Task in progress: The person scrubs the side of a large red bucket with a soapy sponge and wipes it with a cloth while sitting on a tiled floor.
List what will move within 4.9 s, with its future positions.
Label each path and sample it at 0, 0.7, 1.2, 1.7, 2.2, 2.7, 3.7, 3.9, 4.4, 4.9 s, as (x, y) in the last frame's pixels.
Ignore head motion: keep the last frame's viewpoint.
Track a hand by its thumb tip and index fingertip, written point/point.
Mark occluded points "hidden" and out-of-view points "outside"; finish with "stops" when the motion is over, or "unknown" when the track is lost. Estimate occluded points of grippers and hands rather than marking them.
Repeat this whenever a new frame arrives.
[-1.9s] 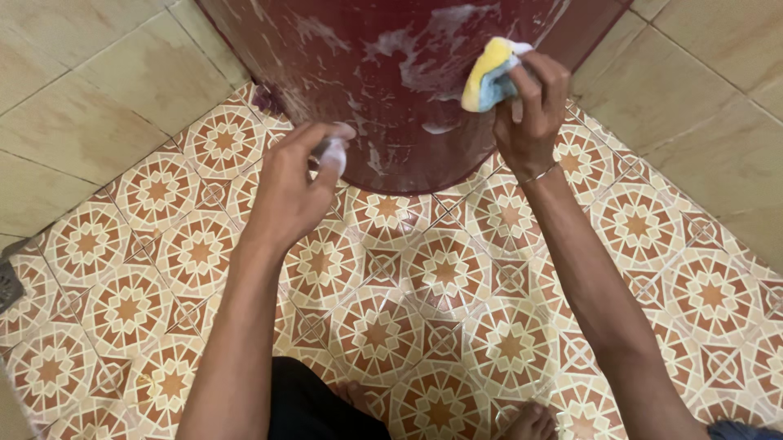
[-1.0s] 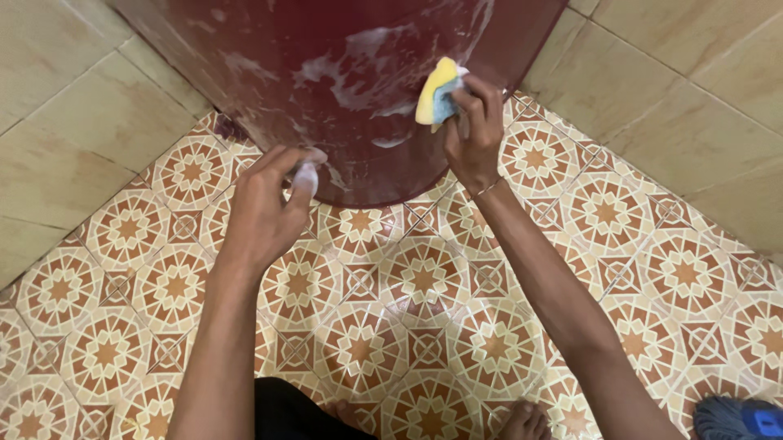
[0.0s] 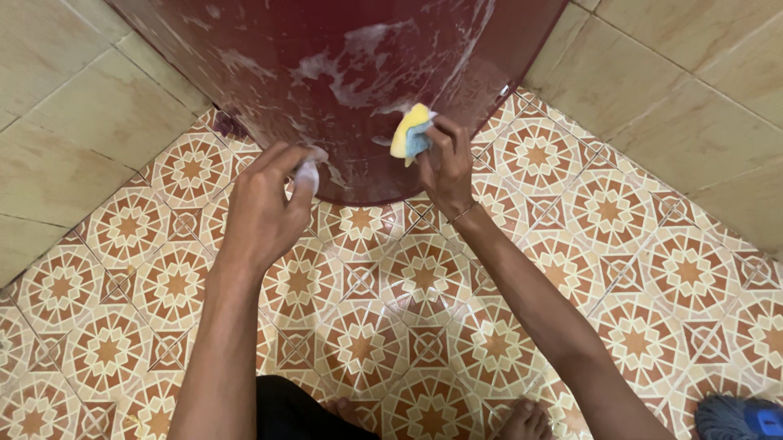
yellow and blue sponge: (412, 133) (409, 137) (416, 140) (420, 138) (413, 151) (384, 159) (389, 160) (368, 164) (372, 166) (386, 154)
left hand: (308, 168)/(320, 156) (310, 168)/(320, 155) (306, 169)/(319, 156) (303, 166)/(317, 153) (299, 176)/(317, 157) (304, 173)/(317, 160) (299, 171)/(311, 155) (299, 170)/(309, 154) (284, 171)/(294, 156) (287, 170)/(298, 156)
right hand: (420, 147)/(430, 129) (412, 150)/(425, 127) (424, 152)/(432, 131) (425, 136)/(425, 131) (418, 149)/(416, 147) (385, 163)/(386, 157) (394, 169)/(388, 161) (381, 175)/(370, 167) (382, 176)/(369, 168) (396, 165)/(387, 155)

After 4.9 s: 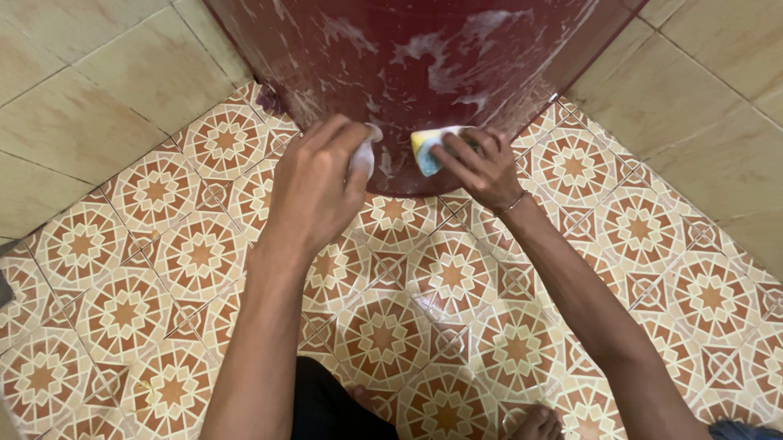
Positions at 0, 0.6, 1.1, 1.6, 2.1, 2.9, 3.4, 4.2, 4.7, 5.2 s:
yellow and blue sponge: (433, 148) (434, 133) (431, 134) (428, 116) (418, 105) (430, 65) (448, 31) outside outside outside
left hand: (363, 149)/(373, 137) (365, 156)/(377, 139) (364, 158)/(376, 140) (363, 154)/(375, 143) (354, 154)/(369, 138) (360, 152)/(370, 138) (357, 150)/(369, 140) (369, 153)/(379, 139) (367, 128)/(383, 107) (406, 105)/(416, 72)
right hand: (440, 160)/(436, 149) (440, 145)/(439, 134) (437, 142)/(434, 133) (436, 119)/(429, 113) (432, 110)/(415, 108) (431, 78)/(422, 75) (454, 43)/(453, 29) (509, 12)/outside (535, 11)/outside outside

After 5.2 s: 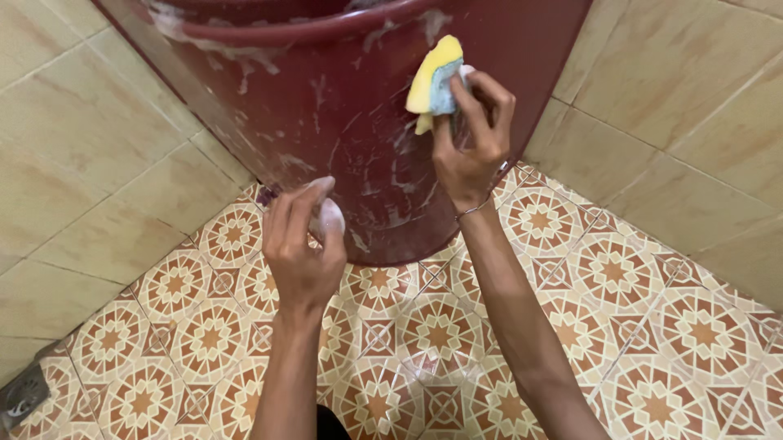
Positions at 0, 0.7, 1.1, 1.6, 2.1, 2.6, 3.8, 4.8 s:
yellow and blue sponge: (437, 81) (454, 54) (461, 47) (435, 64) (443, 60) (441, 63) (403, 74) (345, 107)
left hand: (325, 205)/(328, 181) (349, 202)/(353, 183) (341, 204)/(345, 186) (334, 203)/(339, 187) (290, 200)/(292, 179) (285, 203)/(284, 178) (268, 204)/(269, 181) (232, 205)/(226, 188)
right hand: (436, 104)/(450, 76) (448, 81)/(472, 44) (450, 80)/(479, 41) (429, 87)/(457, 49) (436, 88)/(467, 46) (433, 96)/(461, 53) (402, 95)/(424, 57) (358, 136)/(354, 99)

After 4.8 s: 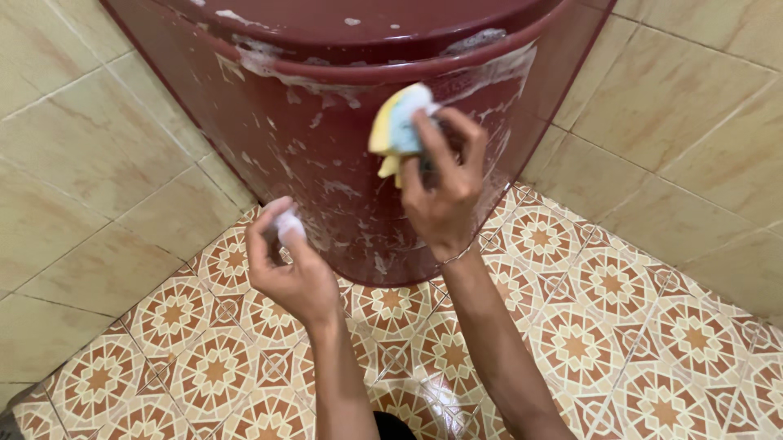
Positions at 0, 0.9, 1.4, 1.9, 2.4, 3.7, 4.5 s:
yellow and blue sponge: (403, 123) (447, 121) (443, 113) (422, 116) (402, 125) (409, 137) (405, 121)
right hand: (409, 151)/(416, 117) (463, 127)/(435, 115) (452, 117)/(436, 102) (426, 121)/(413, 106) (412, 130)/(395, 112) (425, 139)/(400, 131) (414, 116)/(391, 99)

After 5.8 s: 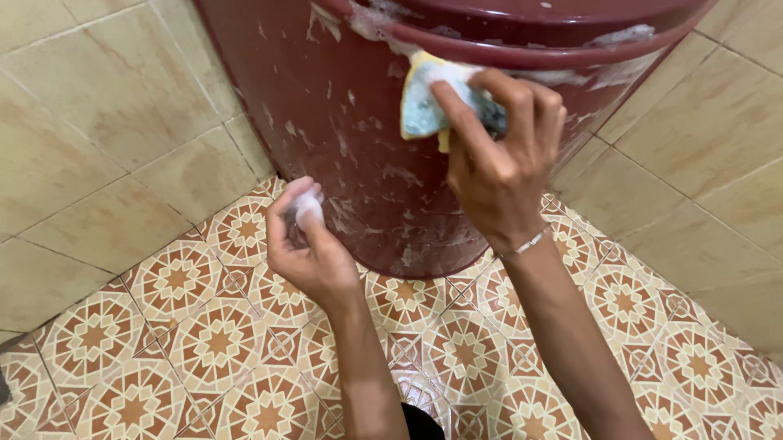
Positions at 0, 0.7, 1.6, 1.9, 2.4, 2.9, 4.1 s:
yellow and blue sponge: (440, 98) (421, 111) (410, 142) (429, 150) (445, 124) (447, 113) (542, 114)
left hand: (306, 207)/(306, 184) (286, 216)/(286, 196) (275, 218)/(277, 197) (276, 216)/(276, 196) (280, 212)/(284, 193) (287, 210)/(291, 189) (301, 205)/(306, 188)
right hand: (449, 110)/(439, 88) (428, 119)/(420, 99) (430, 148)/(403, 136) (439, 163)/(422, 149) (455, 130)/(446, 114) (459, 123)/(446, 105) (561, 128)/(559, 100)

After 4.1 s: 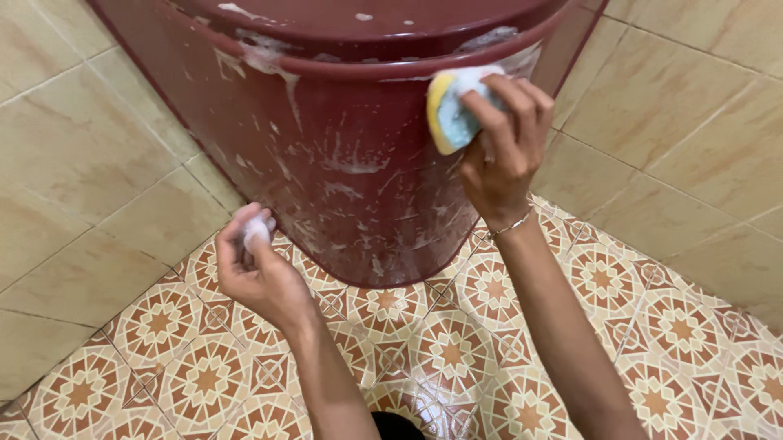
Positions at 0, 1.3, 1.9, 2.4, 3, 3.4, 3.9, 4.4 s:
yellow and blue sponge: (460, 108) (489, 93) (517, 77) (484, 105) (469, 150) (471, 152) (470, 156) (465, 166)
left hand: (252, 228)/(254, 211) (347, 205)/(336, 183) (384, 211)/(382, 184) (401, 203)/(405, 183) (410, 200)/(415, 181) (406, 202)/(415, 183) (413, 198)/(421, 179) (411, 204)/(419, 184)
right hand: (483, 117)/(469, 93) (493, 113)/(509, 82) (511, 98)/(537, 65) (486, 124)/(505, 96) (479, 162)/(490, 141) (480, 165)/(491, 142) (469, 171)/(487, 152) (467, 173)/(483, 154)

